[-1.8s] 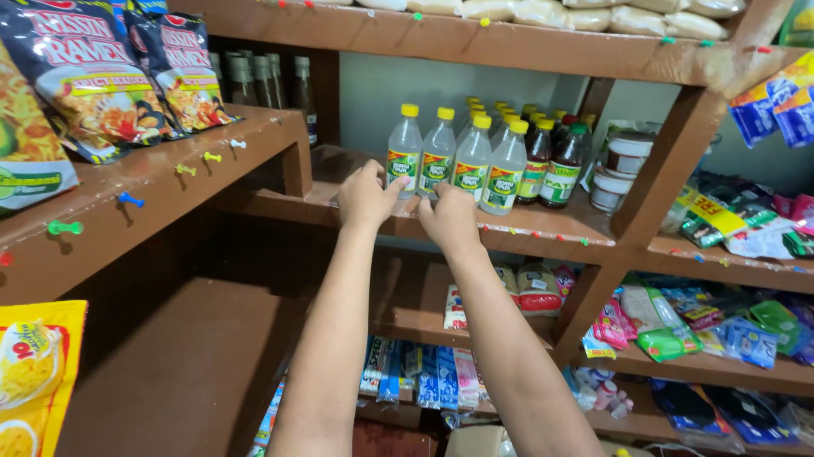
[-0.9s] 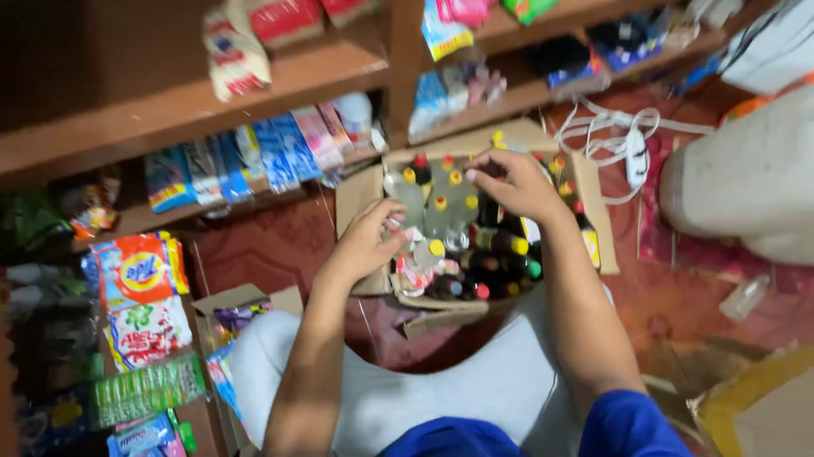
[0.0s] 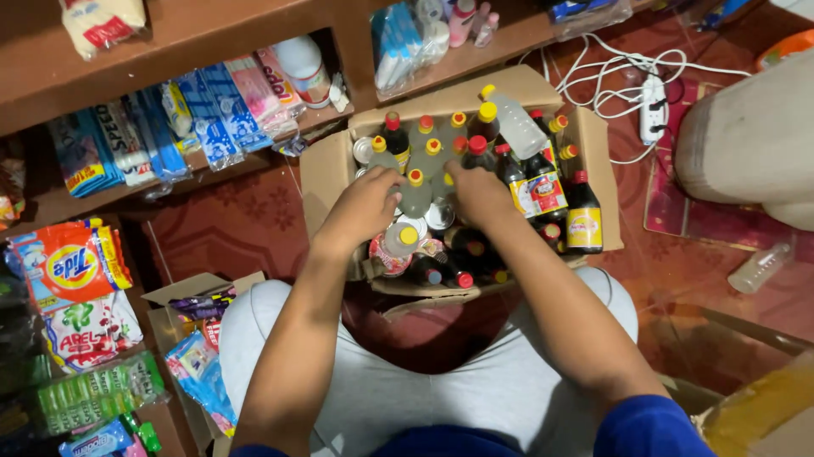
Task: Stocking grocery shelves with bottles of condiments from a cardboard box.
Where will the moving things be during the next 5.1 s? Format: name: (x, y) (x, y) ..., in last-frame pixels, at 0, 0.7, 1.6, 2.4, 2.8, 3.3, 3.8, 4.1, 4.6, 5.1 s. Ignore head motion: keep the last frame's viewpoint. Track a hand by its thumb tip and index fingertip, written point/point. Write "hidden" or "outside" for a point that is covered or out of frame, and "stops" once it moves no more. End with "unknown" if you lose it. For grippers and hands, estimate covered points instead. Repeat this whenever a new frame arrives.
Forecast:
clear vinegar bottle with yellow cap: (402, 239) (402, 239) (424, 221) (388, 174) (394, 159) (265, 99) outside outside outside outside
left hand: (396, 196)/(402, 182) (400, 180)/(411, 159) (376, 235)/(381, 204) (387, 191)/(381, 162) (387, 193)/(373, 150) (179, 178)/(122, 119) unknown
right hand: (452, 203)/(450, 170) (452, 193)/(452, 169) (423, 216)/(414, 204) (409, 194)/(401, 167) (378, 213)/(375, 163) (179, 197)/(156, 102) unknown

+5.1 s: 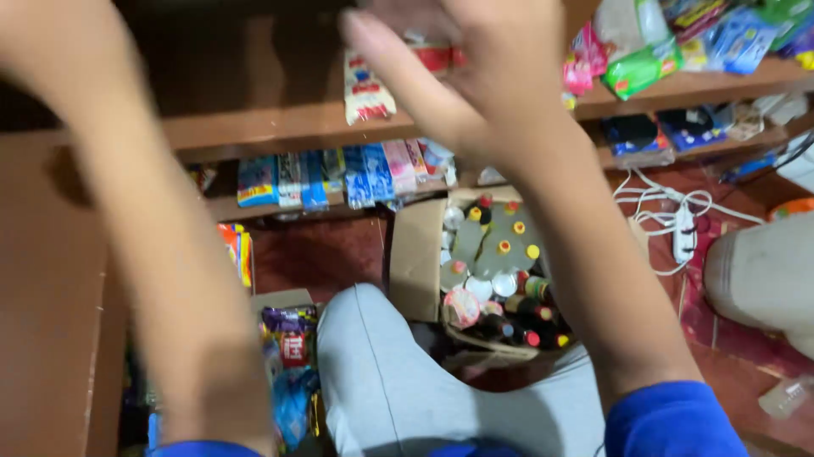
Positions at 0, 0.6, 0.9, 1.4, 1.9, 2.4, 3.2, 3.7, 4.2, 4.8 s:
clear vinegar bottle with yellow cap: hidden (535, 247) (535, 247) (535, 247) (535, 248) (541, 249) (524, 224) (360, 177) outside outside
clear vinegar bottle with yellow cap: (609, 216) (609, 216) (609, 216) (609, 216) (609, 216) (590, 213) (587, 210) (509, 192) outside outside
left hand: outside (507, 230)/(506, 217) (523, 221)/(523, 211) (524, 234)/(535, 220) (537, 258)/(540, 236) (544, 252)/(548, 235) (512, 192)/(507, 170) (307, 138)/(299, 91) outside outside
right hand: (413, 65)/(435, 58) (602, 211)/(601, 210) (618, 216)/(616, 213) (639, 219)/(637, 217) (615, 223)/(623, 214) (603, 223)/(606, 221) (620, 223)/(572, 213) (492, 222)/(474, 182) (362, 5)/outside (317, 12)/outside

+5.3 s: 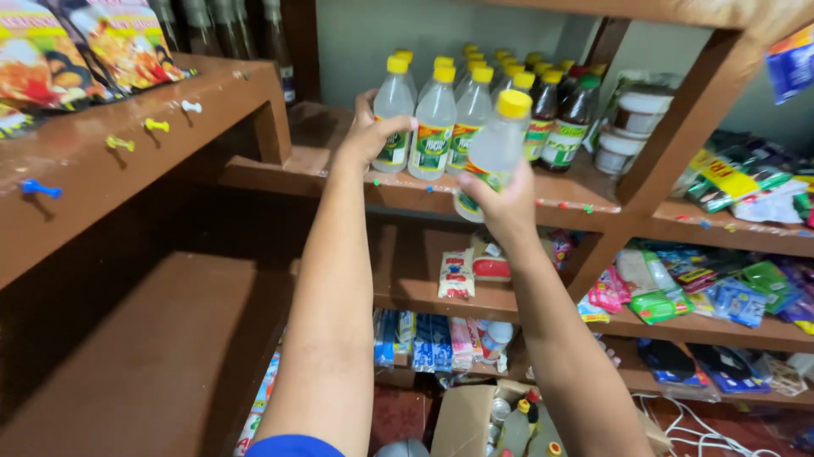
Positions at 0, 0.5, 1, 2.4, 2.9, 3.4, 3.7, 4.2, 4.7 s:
clear vinegar bottle with yellow cap: (495, 155) (543, 132) (567, 138) (566, 147) stops
left hand: (410, 118)/(379, 88) (410, 102)/(374, 84) (415, 128)/(386, 86) (415, 143)/(397, 90) (412, 136)/(402, 98) (410, 134)/(401, 99) (408, 133)/(400, 96) (408, 130)/(403, 94) (409, 131)/(386, 101)
right hand: (467, 174)/(482, 148) (513, 139)/(548, 121) (538, 149)/(582, 136) (427, 154)/(450, 157) (436, 150)/(448, 149) (438, 153)/(442, 149) (434, 154)/(437, 152) (421, 155)/(429, 159) (405, 158)/(423, 156)

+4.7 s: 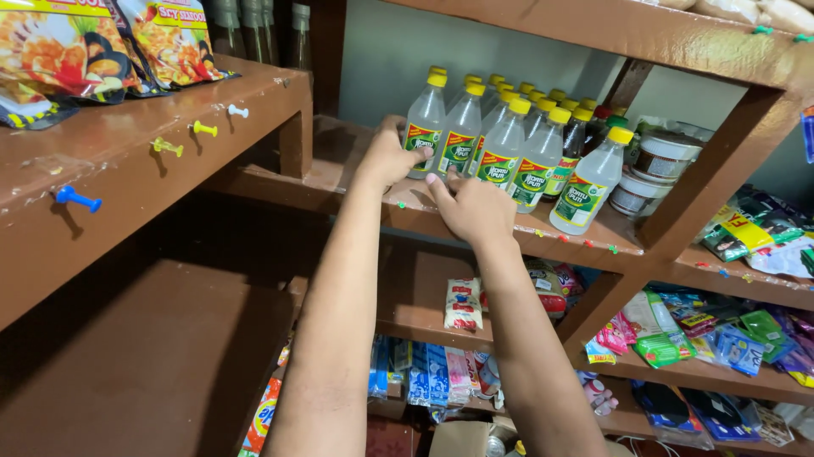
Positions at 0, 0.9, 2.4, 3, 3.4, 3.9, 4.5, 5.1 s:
clear vinegar bottle with yellow cap: (459, 136) (461, 134) (501, 119) (501, 119) (501, 119) (501, 119) hidden hidden
clear vinegar bottle with yellow cap: (590, 183) (590, 183) (611, 176) (485, 159) (469, 149) (473, 144) (505, 149) hidden
left hand: (430, 150)/(409, 119) (424, 150)/(407, 119) (594, 200)/(583, 177) (484, 183)/(461, 146) (469, 174)/(440, 145) (468, 178)/(441, 145) (523, 318)/(519, 302) outside
right hand: (431, 179)/(446, 177) (424, 179)/(447, 177) (587, 209)/(606, 190) (477, 194)/(487, 178) (467, 189)/(474, 190) (470, 192)/(472, 185) (600, 374)/(597, 376) outside

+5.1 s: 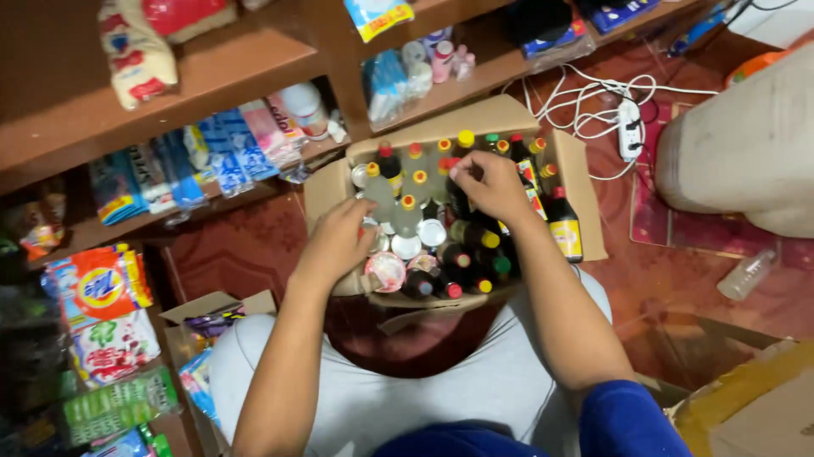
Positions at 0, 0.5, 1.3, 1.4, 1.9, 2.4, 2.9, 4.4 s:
dark soy sauce bottle with red cap: hidden hidden (534, 171) (534, 171) (534, 171) (534, 171) (534, 171) (524, 189)
left hand: (379, 231)/(378, 208) (402, 221)/(403, 207) (375, 231)/(378, 210) (374, 230)/(378, 210) (377, 229)/(384, 208) (455, 219)/(457, 215) (482, 212)/(488, 197) (420, 156)/(406, 128)
right hand: (455, 173)/(460, 174) (488, 162)/(489, 162) (447, 175)/(453, 172) (448, 175)/(452, 171) (504, 137)/(505, 135) (558, 146)/(558, 149) (559, 162)/(558, 167) (517, 198)/(534, 184)

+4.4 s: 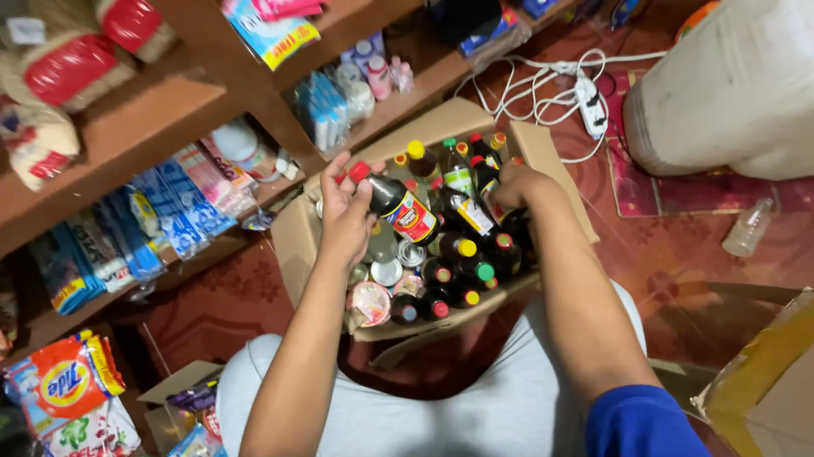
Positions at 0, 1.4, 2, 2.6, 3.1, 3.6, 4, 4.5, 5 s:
dark soy sauce bottle with red cap: (399, 207) (355, 217) (314, 237) outside outside outside outside outside outside
dark soy sauce bottle with red cap: (491, 190) (359, 203) (312, 229) hidden outside outside outside outside outside
left hand: (369, 181)/(351, 155) (322, 179)/(340, 191) (323, 233)/(296, 208) outside outside outside outside outside outside
right hand: (493, 198)/(509, 178) (380, 197)/(364, 185) (340, 223)/(333, 192) unknown

